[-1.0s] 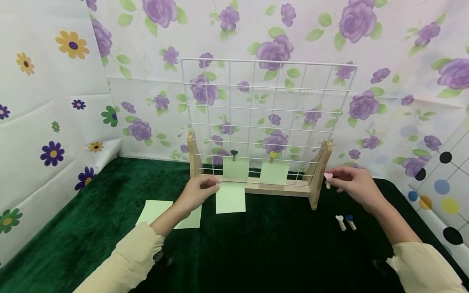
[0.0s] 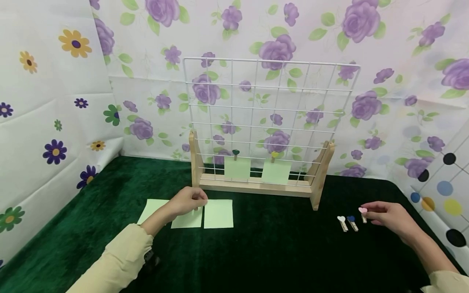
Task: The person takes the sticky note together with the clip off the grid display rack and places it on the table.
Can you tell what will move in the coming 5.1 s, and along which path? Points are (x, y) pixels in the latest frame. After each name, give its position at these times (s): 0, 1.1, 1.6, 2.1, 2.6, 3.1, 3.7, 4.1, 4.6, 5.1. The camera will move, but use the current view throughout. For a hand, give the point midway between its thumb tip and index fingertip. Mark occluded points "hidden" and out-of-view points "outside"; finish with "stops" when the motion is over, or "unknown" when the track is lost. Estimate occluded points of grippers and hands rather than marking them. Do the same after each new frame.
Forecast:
left hand: (205, 200) (205, 198) (204, 196) (202, 195) (204, 189) (203, 174) (213, 167) (223, 162) stops
right hand: (355, 207) (354, 215) (354, 215) (355, 212) (357, 200) (332, 192) (293, 184) (271, 170) (246, 157) (237, 150)

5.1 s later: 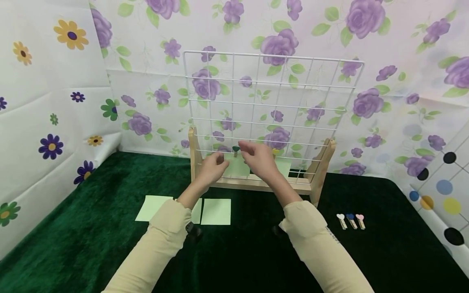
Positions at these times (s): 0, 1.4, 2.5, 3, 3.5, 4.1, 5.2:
light green sticky note: (237, 167) (237, 167) (234, 175) (236, 180) (237, 185) (236, 189) (238, 206)
dark green heart clip: (236, 151) (235, 152) (237, 155) (236, 158) (243, 162) (257, 173) (311, 199)
left hand: (225, 158) (225, 160) (224, 164) (227, 167) (226, 173) (223, 178) (224, 192)
right hand: (237, 147) (232, 149) (233, 148) (233, 154) (239, 159) (251, 169) (304, 193)

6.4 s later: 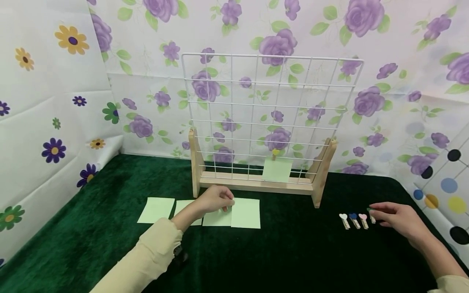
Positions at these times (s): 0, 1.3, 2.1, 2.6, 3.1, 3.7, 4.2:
left hand: (232, 200) (234, 202) (234, 199) (235, 197) (237, 190) (245, 180) (255, 172)
right hand: (362, 207) (364, 214) (368, 210) (365, 204) (350, 199) (310, 194) (286, 171)

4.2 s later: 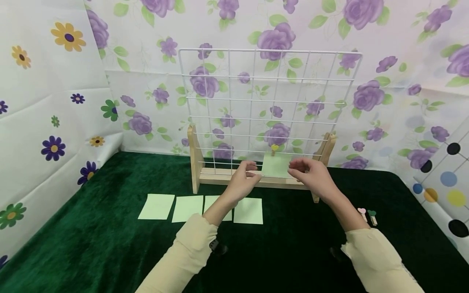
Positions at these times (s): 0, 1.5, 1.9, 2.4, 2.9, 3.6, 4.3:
light green sticky note: (276, 165) (276, 165) (276, 165) (276, 165) (276, 165) (271, 171) (270, 173)
left hand: (254, 168) (262, 160) (263, 160) (262, 159) (262, 159) (260, 163) (256, 167)
right hand: (285, 166) (268, 148) (268, 149) (269, 148) (269, 148) (268, 146) (269, 149)

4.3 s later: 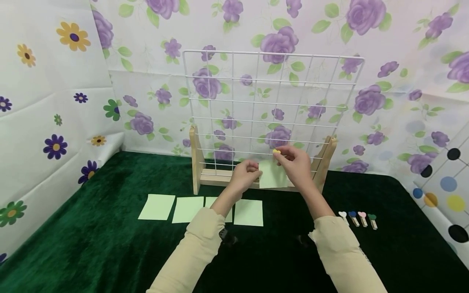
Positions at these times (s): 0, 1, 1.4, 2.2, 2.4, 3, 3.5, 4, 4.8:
light green sticky note: (272, 175) (271, 197) (269, 201) (274, 205) (276, 207) (280, 212) stops
yellow heart clip: (276, 155) (292, 172) (301, 183) (344, 198) (360, 202) (381, 212) (384, 220) stops
left hand: (257, 169) (257, 184) (255, 186) (258, 193) (261, 194) (266, 197) stops
right hand: (271, 151) (285, 169) (294, 178) (335, 192) (350, 196) (371, 207) (374, 213) stops

